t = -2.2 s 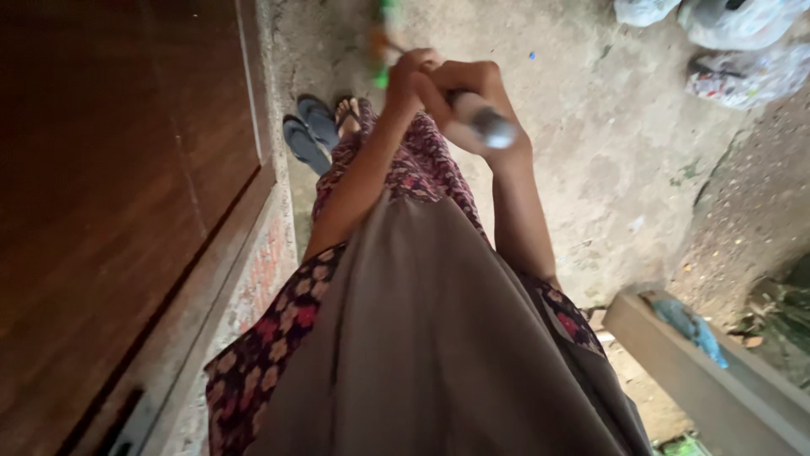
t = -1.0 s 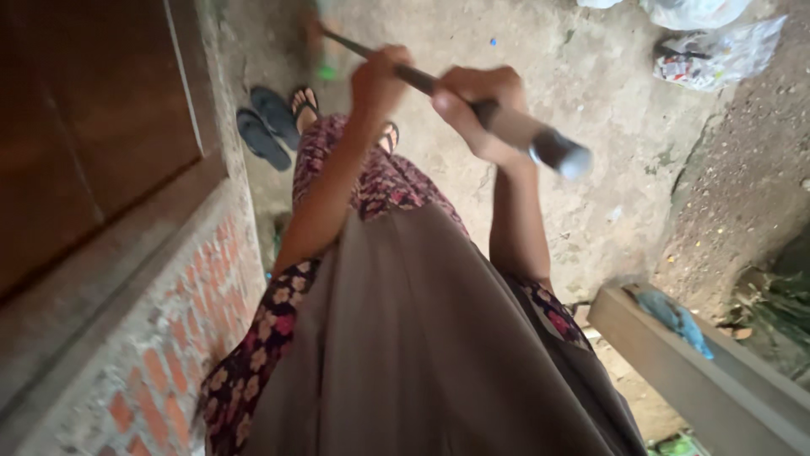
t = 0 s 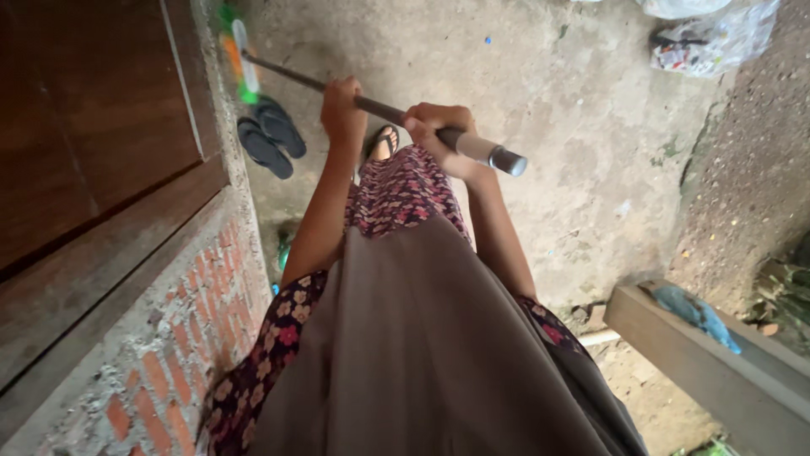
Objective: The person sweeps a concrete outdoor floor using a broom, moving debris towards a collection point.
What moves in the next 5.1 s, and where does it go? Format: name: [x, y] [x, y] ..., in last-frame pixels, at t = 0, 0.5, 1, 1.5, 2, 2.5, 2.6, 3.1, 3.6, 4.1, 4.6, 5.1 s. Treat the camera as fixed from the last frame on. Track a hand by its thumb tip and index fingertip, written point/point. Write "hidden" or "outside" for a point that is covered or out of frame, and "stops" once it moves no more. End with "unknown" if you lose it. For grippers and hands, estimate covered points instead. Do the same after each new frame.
green and orange broom with dark handle: [372, 106] [426, 147] [418, 182] [469, 244] [466, 265] [402, 309] [376, 312] [415, 327] [399, 332] [463, 350] [465, 360] [454, 369]
left hand: [362, 89]/[361, 89] [438, 132]/[437, 138] [418, 155]/[418, 155] [458, 203]/[458, 204] [466, 231]/[465, 234] [393, 264]/[392, 264] [370, 268]/[370, 268] [424, 283]/[419, 279] [392, 286]/[389, 281] [451, 295]/[450, 296] [469, 321]/[465, 315] [444, 324]/[444, 325]
right hand: [412, 122]/[431, 143] [403, 193]/[422, 200] [444, 218]/[452, 238] [499, 325]/[506, 317] [466, 318]/[479, 326] [431, 379]/[448, 372] [404, 371]/[420, 370] [403, 407]/[427, 404] [407, 392]/[420, 396] [492, 449]/[504, 434] [464, 424]/[479, 417] [477, 433]/[488, 433]

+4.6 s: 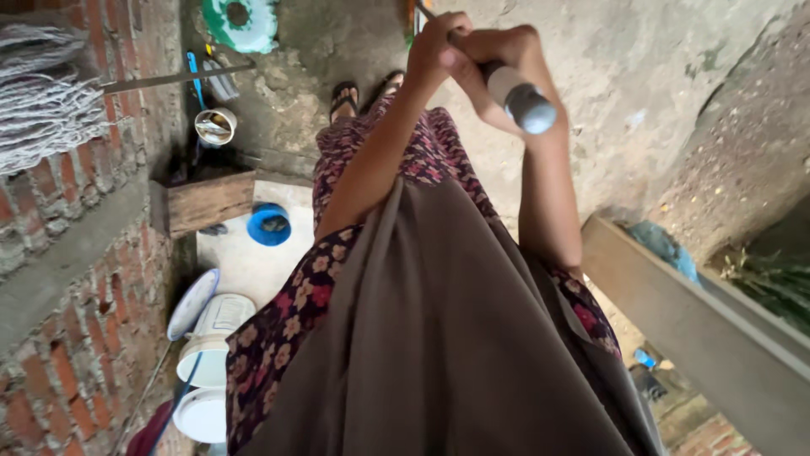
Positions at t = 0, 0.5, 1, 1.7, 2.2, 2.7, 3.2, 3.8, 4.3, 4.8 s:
green and orange broom with dark handle: [456, 39] [426, 87] [463, 127] [535, 193] [474, 205] [421, 228] [458, 261] [441, 265] [454, 325] [455, 318]
left hand: [466, 39]/[461, 31] [420, 70]/[419, 74] [443, 100]/[440, 103] [504, 153]/[498, 152] [466, 174]/[463, 171] [410, 183]/[408, 182] [462, 230]/[461, 231] [433, 224]/[433, 221] [447, 276]/[444, 274] [459, 281]/[454, 278]
right hand: [443, 55]/[469, 71] [455, 107]/[466, 139] [511, 192]/[511, 195] [584, 280]/[580, 271] [487, 254]/[496, 267] [458, 289]/[460, 295] [453, 322]/[460, 320] [466, 322]/[464, 327] [477, 413]/[483, 407] [458, 375]/[464, 381]

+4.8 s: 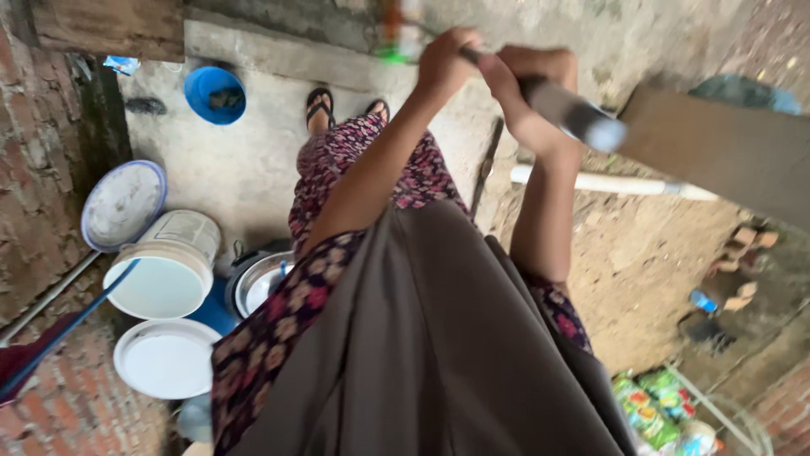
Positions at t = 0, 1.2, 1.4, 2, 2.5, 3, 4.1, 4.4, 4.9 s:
green and orange broom with dark handle: [472, 56] [387, 41] outside outside outside outside outside outside hidden
left hand: [474, 55]/[465, 53] [396, 32]/[391, 38] outside outside outside outside outside outside outside
right hand: [486, 61]/[499, 95] [383, 49]/[407, 92] outside/[319, 31] outside outside outside unknown

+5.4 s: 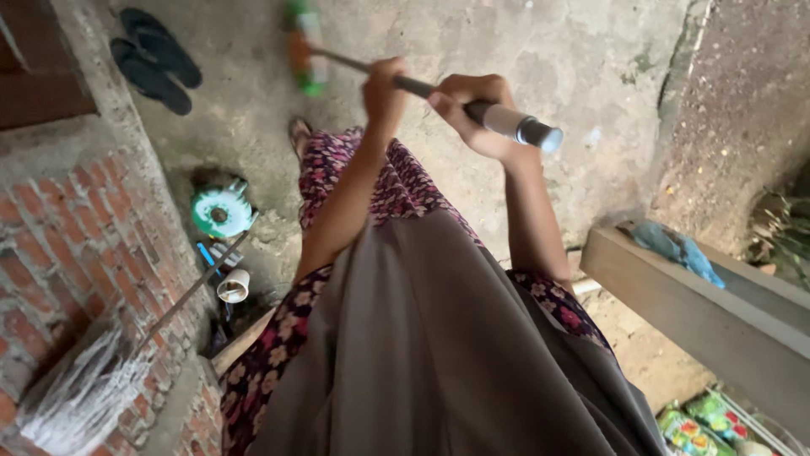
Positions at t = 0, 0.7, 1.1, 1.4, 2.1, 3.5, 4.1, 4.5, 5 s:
green and orange broom with dark handle: [410, 85] outside outside outside outside outside outside outside outside
left hand: [401, 67]/[400, 70] outside outside outside outside outside outside outside outside
right hand: [433, 97]/[456, 120] outside outside outside outside outside outside outside outside

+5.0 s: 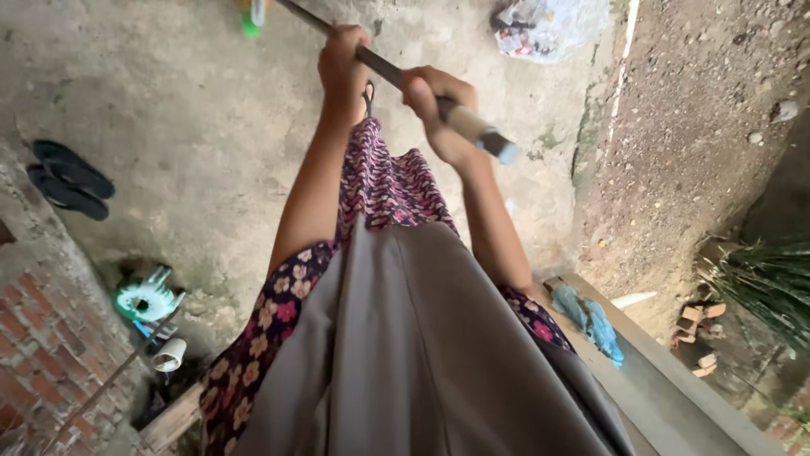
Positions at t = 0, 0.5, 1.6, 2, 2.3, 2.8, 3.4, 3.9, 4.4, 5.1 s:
green and orange broom with dark handle: [376, 63] [431, 19] [397, 19] [383, 59] [407, 110] [323, 168] [324, 260] [280, 262] [295, 302] [310, 346]
left hand: [368, 43]/[367, 42] [427, 33]/[429, 36] [399, 28]/[394, 29] [379, 53]/[376, 54] [410, 93]/[409, 94] [328, 139]/[328, 136] [332, 214]/[338, 211] [297, 233]/[299, 232] [305, 260]/[308, 261] [335, 308]/[331, 304]
right hand: [410, 81]/[407, 97] outside/[469, 3] outside/[410, 3] [421, 38]/[414, 85] [424, 99]/[422, 135] [343, 209]/[348, 213] [288, 353]/[316, 340] [272, 300]/[281, 309] [274, 388]/[289, 370] [278, 410]/[291, 405]

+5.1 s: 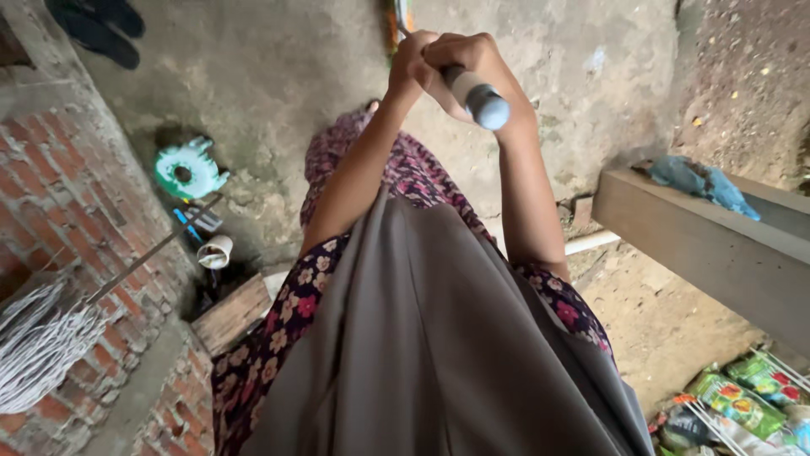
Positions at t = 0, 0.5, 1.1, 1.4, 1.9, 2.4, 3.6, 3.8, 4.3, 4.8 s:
green and orange broom with dark handle: [430, 53] [331, 161] [401, 214] [367, 235] [452, 269] [399, 279] [418, 347] [416, 363] [408, 347] [474, 388]
left hand: [445, 47]/[435, 54] [339, 138]/[337, 142] [405, 186]/[408, 183] [362, 204]/[365, 206] [452, 233]/[451, 237] [392, 243]/[390, 244] [423, 312]/[423, 311] [420, 325]/[422, 325] [391, 304]/[392, 304] [474, 349]/[475, 345]
right hand: [418, 67]/[432, 73] [345, 175]/[355, 190] [385, 284]/[402, 280] [390, 269]/[396, 277] [443, 343]/[462, 340] [423, 324]/[431, 327] [403, 409]/[414, 406] [404, 436]/[417, 427] [434, 399]/[436, 397] [472, 451]/[483, 445]

